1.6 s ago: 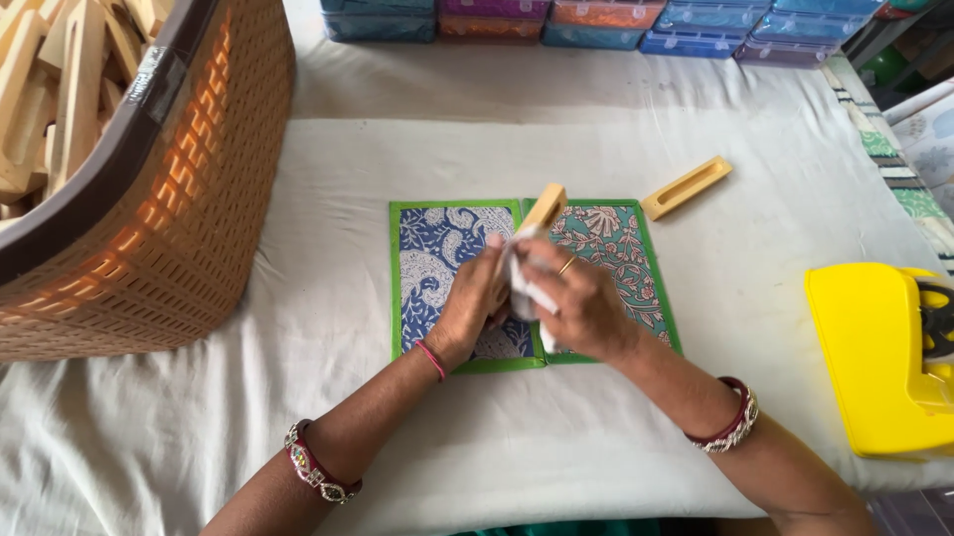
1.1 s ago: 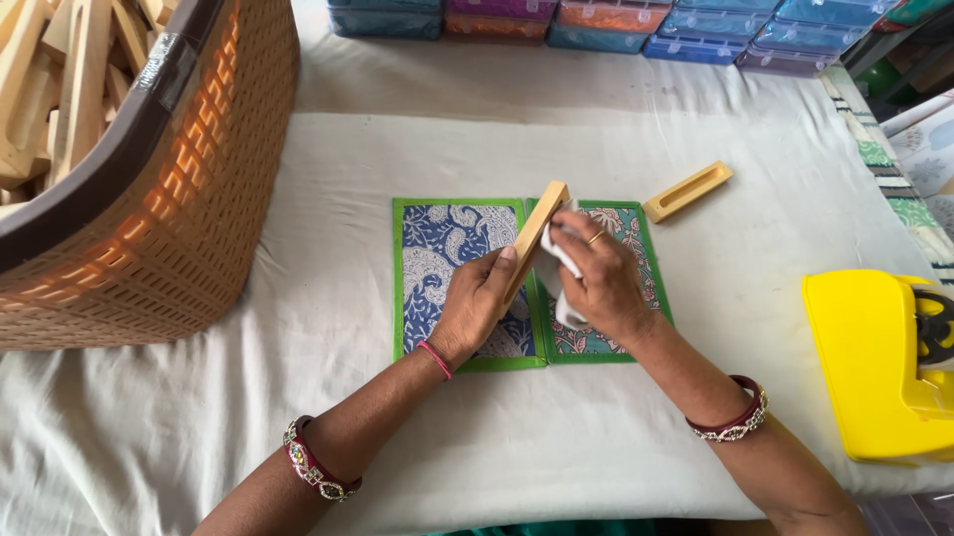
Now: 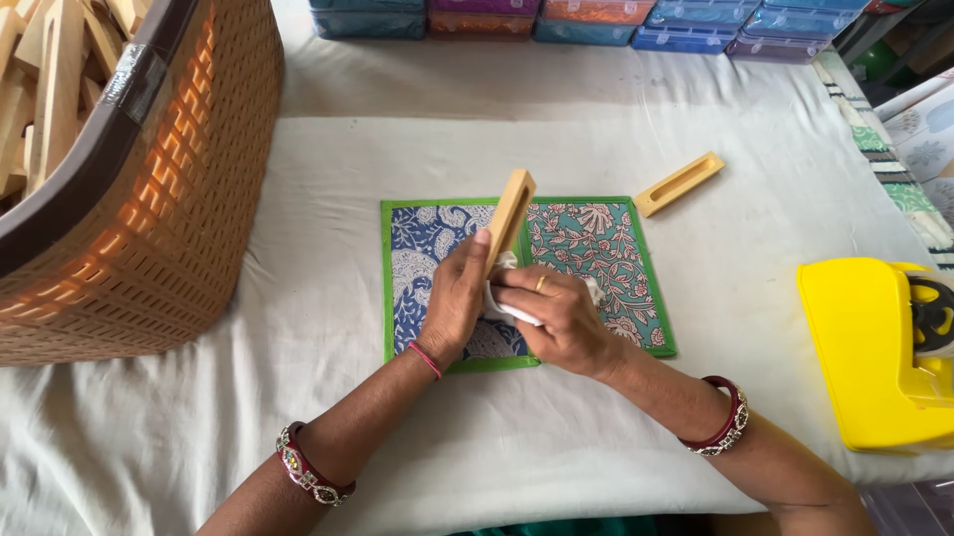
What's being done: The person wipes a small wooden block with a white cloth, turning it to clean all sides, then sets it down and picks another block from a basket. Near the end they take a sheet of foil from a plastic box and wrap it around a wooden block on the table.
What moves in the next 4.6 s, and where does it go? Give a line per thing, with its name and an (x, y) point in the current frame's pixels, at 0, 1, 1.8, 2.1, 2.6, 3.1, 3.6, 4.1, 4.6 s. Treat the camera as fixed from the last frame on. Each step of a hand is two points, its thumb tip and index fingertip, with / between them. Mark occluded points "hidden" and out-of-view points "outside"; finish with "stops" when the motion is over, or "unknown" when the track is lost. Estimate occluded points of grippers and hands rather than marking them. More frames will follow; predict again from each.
slotted wooden block: (504, 231) (502, 234) (517, 245) (521, 242) (532, 264) (515, 266) (494, 241) (512, 246) (514, 261)
white cloth: (514, 298) (504, 279) (522, 298) (526, 285) (573, 243) (544, 235) (514, 285) (520, 286) (551, 252)
left hand: (479, 232)/(499, 261) (486, 238)/(509, 256) (494, 240)/(501, 230) (509, 251)/(510, 234) (517, 262)/(528, 258) (510, 253)/(522, 276) (467, 226)/(494, 223) (474, 232)/(507, 230) (505, 248)/(519, 260)
right hand: (515, 305)/(494, 294) (519, 302)/(496, 286) (512, 308)/(501, 299) (523, 293)/(510, 283) (578, 225)/(575, 194) (533, 254)/(536, 213) (516, 298)/(497, 278) (519, 301)/(504, 282) (557, 244)/(551, 204)

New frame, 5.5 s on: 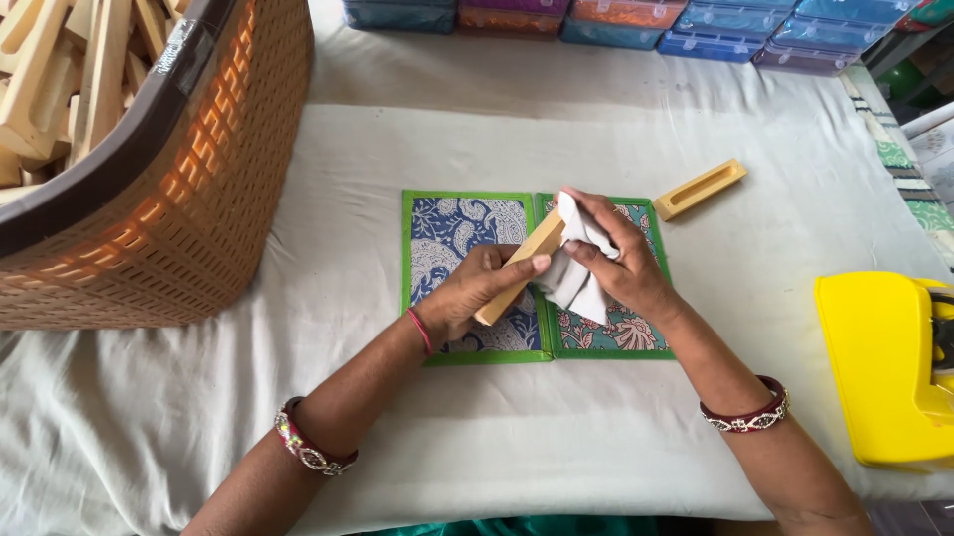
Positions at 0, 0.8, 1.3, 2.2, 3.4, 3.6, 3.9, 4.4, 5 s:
slotted wooden block: (523, 261) (528, 253) (522, 240) (489, 235) (531, 247) (532, 240) (536, 247) (535, 248) (522, 243)
white cloth: (578, 261) (561, 267) (545, 263) (518, 279) (565, 261) (585, 246) (569, 236) (577, 247) (561, 245)
left hand: (541, 257)/(541, 276) (511, 231)/(515, 284) (496, 219)/(504, 280) (477, 218)/(491, 217) (541, 278)/(531, 240) (532, 272)/(525, 237) (529, 275)/(526, 236) (529, 244)/(531, 251) (504, 228)/(521, 258)
right hand: (569, 244)/(565, 198) (570, 252)/(553, 230) (552, 267)/(529, 252) (536, 299)/(509, 293) (574, 254)/(557, 238) (591, 247)/(571, 232) (561, 239)/(558, 214) (580, 223)/(573, 203) (563, 248)/(555, 212)

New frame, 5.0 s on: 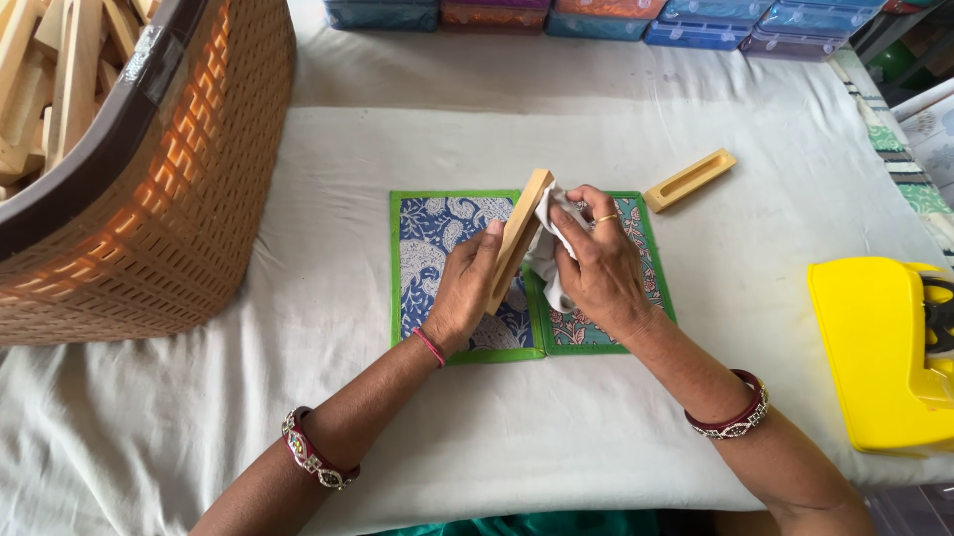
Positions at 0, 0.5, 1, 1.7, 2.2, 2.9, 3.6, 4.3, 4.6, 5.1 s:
slotted wooden block: (516, 240) (508, 224) (491, 223) (507, 229) (531, 257) (495, 232) (523, 257) (482, 234) (478, 238) (519, 262)
white cloth: (555, 241) (536, 288) (516, 279) (517, 268) (575, 247) (515, 288) (550, 243) (515, 296) (515, 319) (553, 267)
left hand: (496, 224)/(515, 255) (504, 223)/(504, 235) (472, 215)/(497, 230) (473, 214)/(516, 237) (527, 250)/(532, 248) (450, 208)/(499, 234) (532, 255)/(521, 274) (467, 220)/(492, 229) (477, 217)/(489, 220) (516, 237)/(530, 259)
right hand: (557, 244)/(548, 208) (508, 309)/(492, 297) (517, 305)/(492, 281) (522, 298)/(500, 280) (578, 228)/(572, 201) (509, 310)/(490, 298) (558, 250)/(542, 221) (507, 323)/(485, 283) (520, 346)/(496, 336) (564, 255)/(547, 220)

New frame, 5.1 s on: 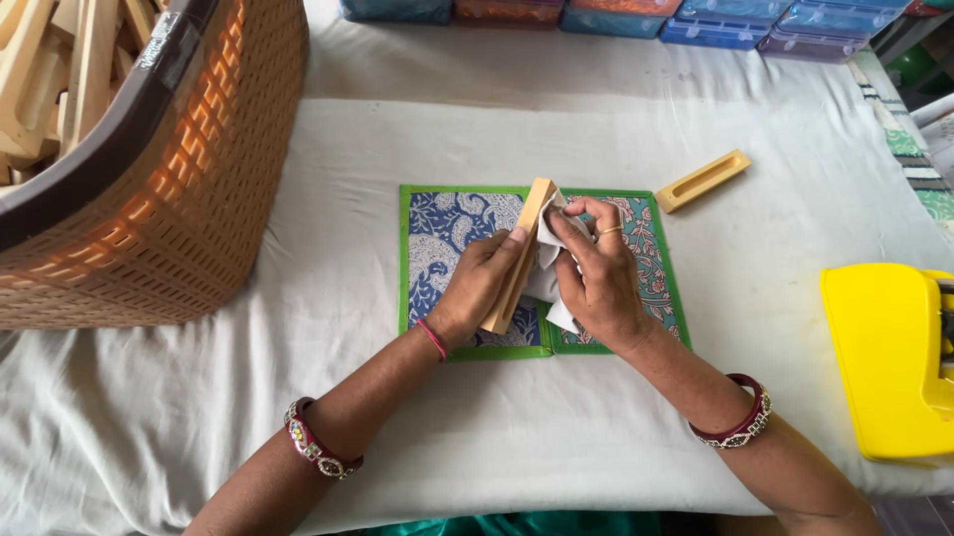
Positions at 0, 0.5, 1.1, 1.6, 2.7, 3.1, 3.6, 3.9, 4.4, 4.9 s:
slotted wooden block: (519, 255) (493, 232) (475, 227) (498, 244) (464, 172) (466, 143) (453, 147) stops
slotted wooden block: (704, 180) (704, 180) (704, 180) (704, 180) (704, 180) (704, 180) (704, 180) (693, 171) (522, 224) (524, 241)
white cloth: (555, 261) (517, 299) (498, 295) (519, 254) (536, 266) (548, 266) (618, 265) (588, 257) (576, 246) (581, 240)
left hand: (517, 230)/(532, 253) (494, 212)/(499, 237) (459, 198)/(484, 222) (493, 209)/(516, 231) (472, 173)/(462, 153) (482, 133)/(483, 127) (692, 220)/(670, 186) (673, 172)/(661, 155) (493, 249)/(472, 226) (490, 296)/(474, 269)
right hand: (566, 249)/(549, 213) (514, 311)/(496, 293) (504, 323)/(476, 315) (534, 272)/(508, 251) (544, 264)/(542, 259) (541, 274)/(541, 257) (534, 290)/(549, 280) (536, 286)/(542, 278) (577, 229)/(569, 219) (544, 263)/(537, 241)

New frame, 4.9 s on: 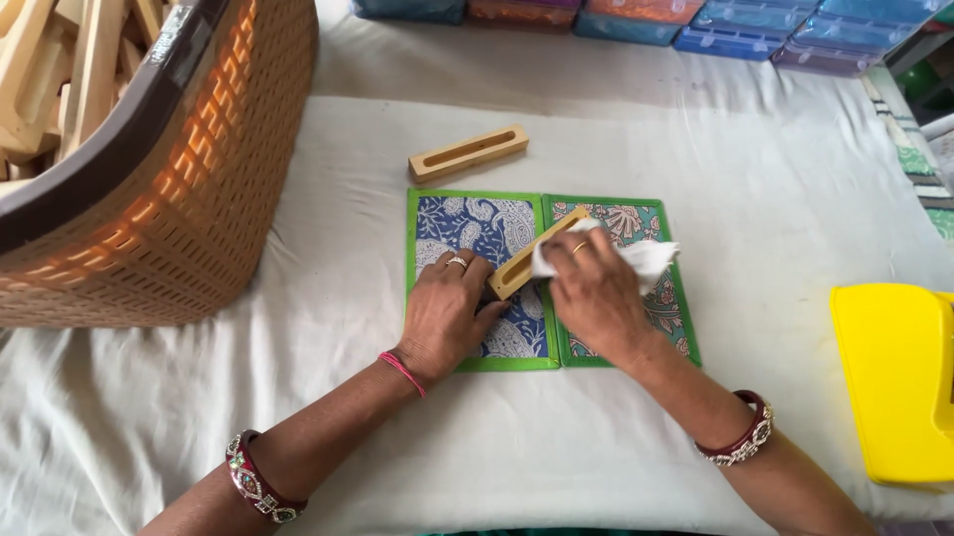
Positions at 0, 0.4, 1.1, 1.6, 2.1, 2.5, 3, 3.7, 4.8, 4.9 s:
slotted wooden block: (538, 252) (540, 252) (536, 253) (539, 255) (534, 254) (522, 252) (529, 243) (523, 248) (509, 242) (512, 241)
white cloth: (596, 253) (567, 245) (569, 246) (549, 271) (604, 236) (571, 235) (556, 260) (547, 269) (547, 219) (553, 218)
left hand: (503, 307)/(488, 280) (500, 314)/(490, 287) (502, 315)/(489, 287) (499, 311)/(485, 282) (502, 299)/(489, 256) (503, 285)/(491, 261) (497, 293)/(490, 274) (484, 299)/(484, 236) (494, 286)/(491, 247) (493, 287)/(493, 248)
right hand: (557, 276)/(551, 253) (569, 264)/(554, 251) (574, 254)/(560, 237) (531, 291)/(514, 269) (578, 256)/(568, 219) (555, 269)/(539, 230) (531, 285)/(514, 254) (526, 296)/(498, 258) (561, 242)/(551, 196) (569, 244)/(564, 194)

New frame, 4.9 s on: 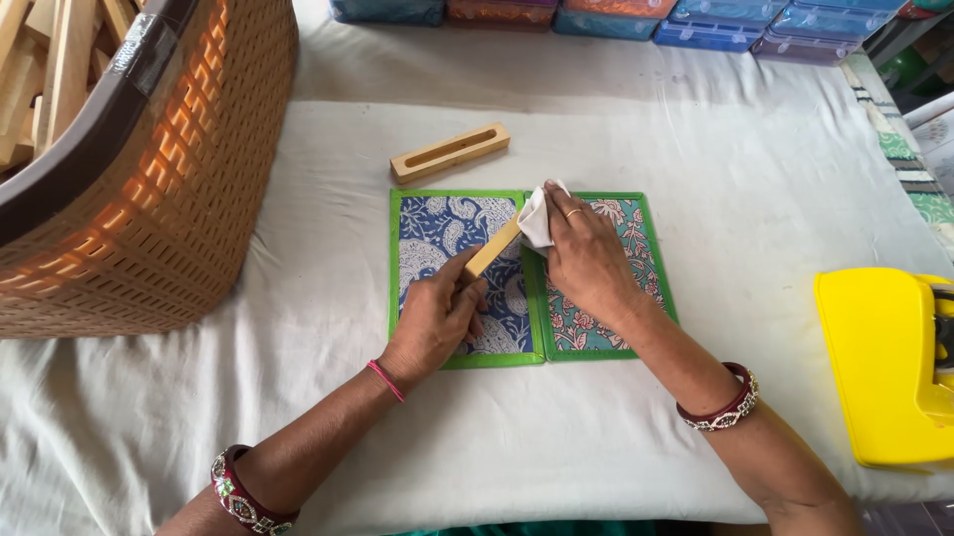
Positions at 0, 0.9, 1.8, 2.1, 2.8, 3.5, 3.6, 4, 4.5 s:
slotted wooden block: (499, 241) (502, 245) (512, 254) stops
white cloth: (540, 217) (539, 234) (517, 278) (542, 250) (535, 256) (500, 276) (522, 248) (537, 269) (535, 249)
left hand: (481, 287)/(481, 249) (485, 278)/(478, 243) (476, 318)/(487, 251) (485, 317)/(491, 253) (486, 318)/(485, 254) (483, 315)/(485, 268) (485, 313)/(485, 262) (481, 313)/(484, 262) (495, 305)/(483, 260)
right hand: (556, 242)/(550, 193) (557, 249)/(542, 210) (541, 274)/(512, 265) (557, 254)/(540, 237) (556, 254)/(537, 236) (524, 282)/(503, 240) (544, 259)/(524, 214) (535, 284)/(517, 243) (560, 263)/(551, 215)

